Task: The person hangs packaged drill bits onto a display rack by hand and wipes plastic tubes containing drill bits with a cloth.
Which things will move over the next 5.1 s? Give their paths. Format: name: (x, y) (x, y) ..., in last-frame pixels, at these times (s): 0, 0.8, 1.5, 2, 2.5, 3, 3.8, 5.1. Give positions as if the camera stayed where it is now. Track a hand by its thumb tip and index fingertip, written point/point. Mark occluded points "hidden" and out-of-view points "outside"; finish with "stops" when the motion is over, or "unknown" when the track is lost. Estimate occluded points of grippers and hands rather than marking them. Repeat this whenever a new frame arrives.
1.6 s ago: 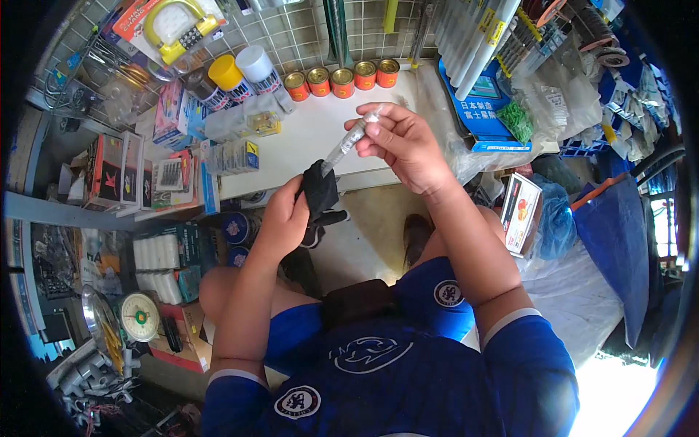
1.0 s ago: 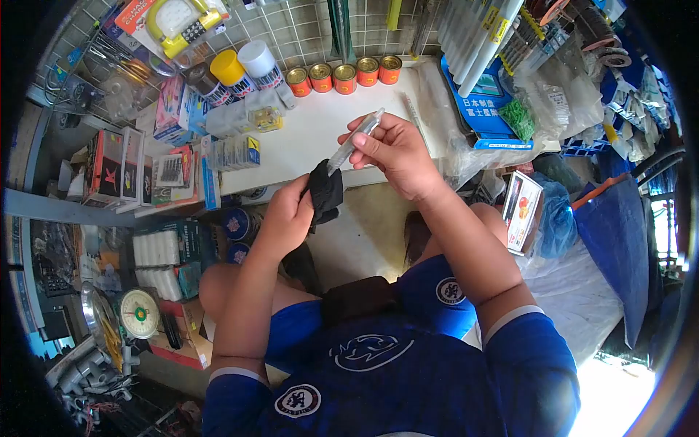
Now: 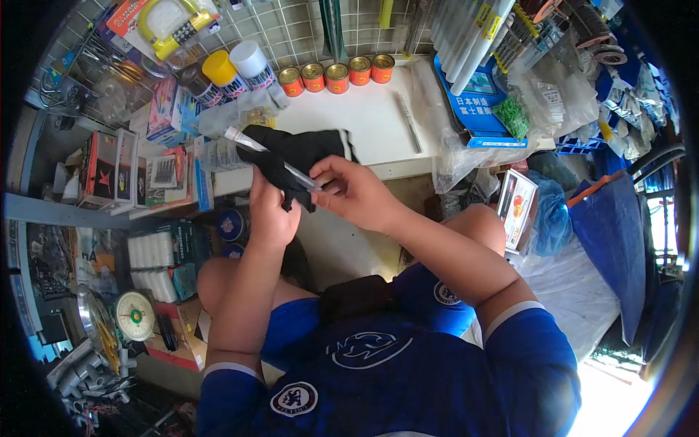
black cloth with white stripe: (291, 156) (275, 168) (291, 156) (291, 171) (316, 187) (336, 192) (310, 173) (317, 179)
clear plastic drill bit tube: (277, 162) (298, 185) (305, 182) (297, 154) (317, 160) (369, 141) (393, 114) (395, 122)
left hand: (274, 169)/(279, 146) (242, 171)/(262, 153) (282, 169)/(296, 162) (266, 169)/(289, 148) (307, 171)/(317, 170) (326, 175)/(339, 171) (305, 162)/(317, 166) (316, 178)/(325, 168)
right hand: (315, 195)/(315, 180) (327, 208)/(331, 202) (314, 203)/(316, 204) (313, 191)/(319, 194) (340, 155)/(343, 157) (378, 115)/(377, 119) (391, 125)/(408, 112) (503, 66)/(507, 68)

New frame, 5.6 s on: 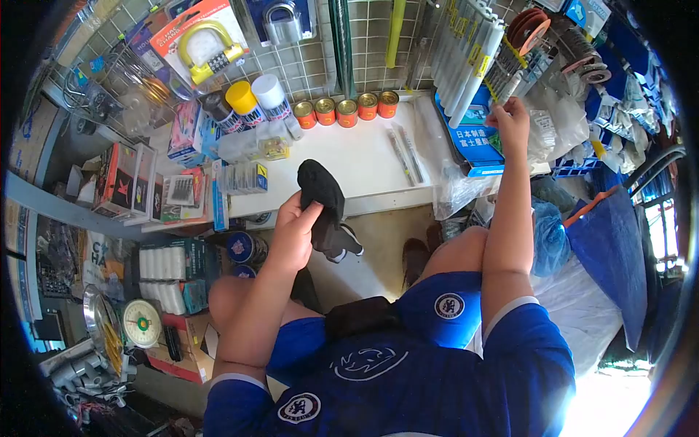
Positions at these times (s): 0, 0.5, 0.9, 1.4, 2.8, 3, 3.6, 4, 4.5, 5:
black cloth with white stripe: (323, 205) (312, 209) (315, 211) (317, 216) (349, 233) (359, 233) (352, 231) (359, 224) (361, 221) (362, 237)
clear plastic drill bit tube: (507, 94) (507, 96) (516, 102) (528, 136) (372, 184) (371, 186) (374, 179) (371, 181) (377, 177) (368, 184)
left hand: (322, 200)/(329, 192) (312, 206)/(317, 197) (313, 210)/(320, 201) (314, 211)/(321, 202) (352, 230)/(360, 238) (357, 231)/(363, 232) (348, 225)/(357, 223) (360, 221)/(364, 216) (356, 221)/(363, 209) (365, 223)/(369, 223)
right hand: (494, 104)/(499, 105) (495, 108)/(501, 109) (510, 122)/(516, 125) (516, 125)/(519, 122) (374, 176)/(362, 179) (366, 185)/(364, 187) (374, 175)/(364, 175) (358, 187)/(361, 189) (365, 182)/(366, 185) (362, 183)/(358, 171)

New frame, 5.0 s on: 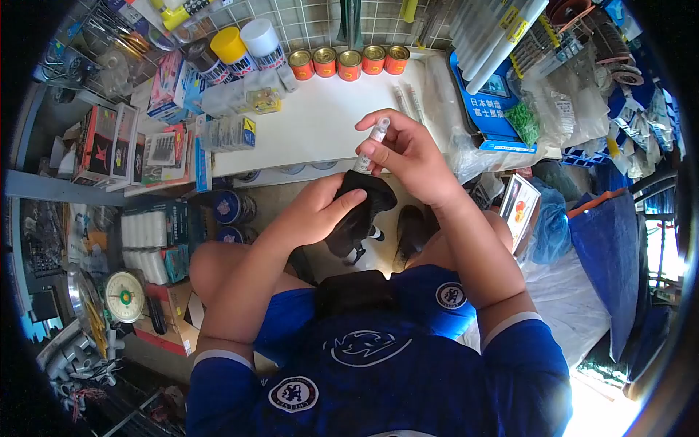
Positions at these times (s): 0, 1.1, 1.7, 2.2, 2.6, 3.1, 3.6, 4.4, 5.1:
black cloth with white stripe: (359, 210) (331, 188) (342, 214) (288, 169) (288, 155) (309, 157) (308, 163) (281, 152) (278, 158)
clear plastic drill bit tube: (371, 147) (358, 150) (351, 160) (327, 218) (313, 204) (306, 198) (316, 201) (375, 111) (406, 123)
left hand: (364, 193)/(368, 193) (335, 175)/(332, 139) (348, 181)/(351, 171) (267, 137)/(218, 94) (228, 131)/(228, 121) (246, 129)/(280, 126) (250, 130)/(278, 125) (223, 129)/(256, 116) (222, 136)/(257, 125)
right hand: (364, 146)/(360, 131) (357, 143)/(357, 139) (337, 162)/(362, 168) (329, 225)/(328, 217) (319, 195)/(303, 219) (312, 205)/(319, 217) (320, 213)/(335, 211) (383, 139)/(379, 128) (468, 119)/(470, 126)

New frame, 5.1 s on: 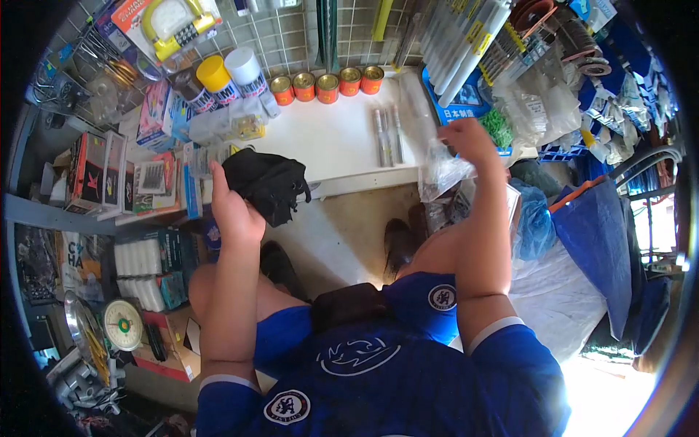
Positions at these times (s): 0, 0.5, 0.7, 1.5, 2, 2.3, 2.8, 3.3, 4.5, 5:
black cloth with white stripe: (268, 182) (279, 174) (277, 175) (275, 183) (297, 185) (331, 189) (302, 197) (348, 220) (333, 239) (339, 218)
clear plastic drill bit tube: hidden hidden (483, 75) (497, 77) (498, 147) (359, 196) (358, 184) (365, 166) (353, 176) (347, 171)
left hand: (214, 164)/(246, 152) (230, 152)/(260, 144) (229, 153)/(259, 145) (225, 161)/(256, 151) (248, 162)/(283, 151) (272, 190)/(320, 189) (287, 190)/(302, 169) (342, 207)/(342, 190) (330, 213)/(338, 212) (338, 207)/(331, 192)
right hand: (442, 131)/(445, 137) (483, 40)/(499, 44) (488, 50)/(499, 52) (512, 55)/(509, 60) (524, 95)/(509, 104) (375, 155)/(361, 169) (389, 129)/(370, 149) (379, 138)/(364, 154) (357, 173)/(343, 167) (337, 175)/(344, 175)

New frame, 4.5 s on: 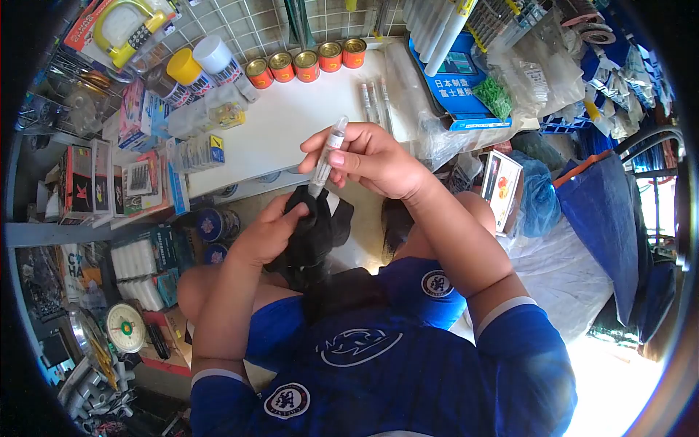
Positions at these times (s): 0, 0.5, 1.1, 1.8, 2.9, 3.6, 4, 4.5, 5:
black cloth with white stripe: (312, 228) (318, 204) (328, 202) (309, 207) (295, 172) (304, 206) (315, 199) (216, 172) (204, 171)
clear plastic drill bit tube: (327, 158) (323, 153) (339, 129) (315, 158) (321, 166) (312, 162) (313, 143) (260, 213) (266, 217)
left hand: (306, 201)/(317, 198) (315, 193)/(309, 176) (320, 188)/(322, 173) (286, 163)/(313, 166) (273, 169)/(294, 158) (297, 193)/(309, 182) (319, 200)/(328, 184) (206, 170)/(213, 152) (183, 173)/(189, 158)
right hand: (326, 156)/(311, 150) (309, 159)/(318, 158) (334, 133)/(334, 97) (319, 153)/(320, 117) (324, 145)/(326, 110) (313, 159)/(315, 125) (318, 140)/(320, 119) (291, 189)/(290, 182) (308, 230)/(311, 220)

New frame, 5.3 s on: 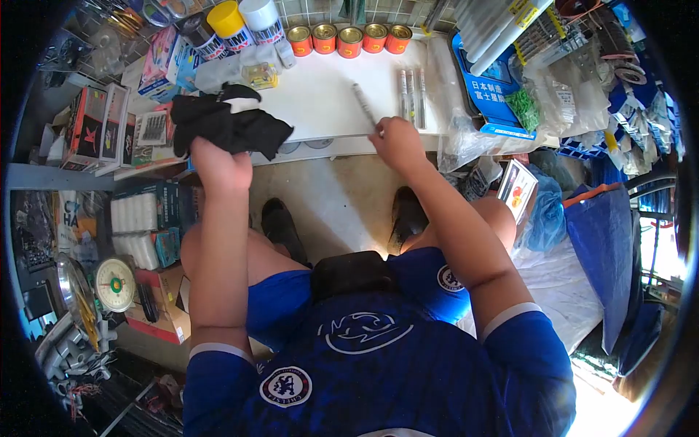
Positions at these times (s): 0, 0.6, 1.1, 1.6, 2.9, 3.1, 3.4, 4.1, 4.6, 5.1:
black cloth with white stripe: (227, 123) (251, 131) (262, 127) (266, 123) (347, 169) (345, 187) (343, 176) (339, 172) (335, 177) (300, 145)
clear plastic drill bit tube: (366, 109) (415, 75) stops
clear plastic drill bit tube: hidden hidden hidden (525, 55) (379, 118) (387, 131) (379, 120) (380, 127) (371, 143) (306, 188)
left hand: (207, 118)/(214, 103) (231, 124)/(238, 107) (243, 116)/(250, 104) (249, 111)/(257, 99) (362, 163)/(370, 153) (365, 193)/(372, 176) (356, 187)/(363, 168) (352, 175)/(358, 159) (346, 182)/(354, 158) (308, 150)/(315, 132)
right hand: (373, 137)/(381, 130) (427, 99)/(443, 107) (522, 10)/(530, 12) (545, 30)/(546, 35) (385, 93)/(387, 91) (410, 101)/(385, 97) (387, 104)/(374, 102) (370, 124)/(370, 116) (368, 133)/(373, 132) (349, 145)/(369, 155)

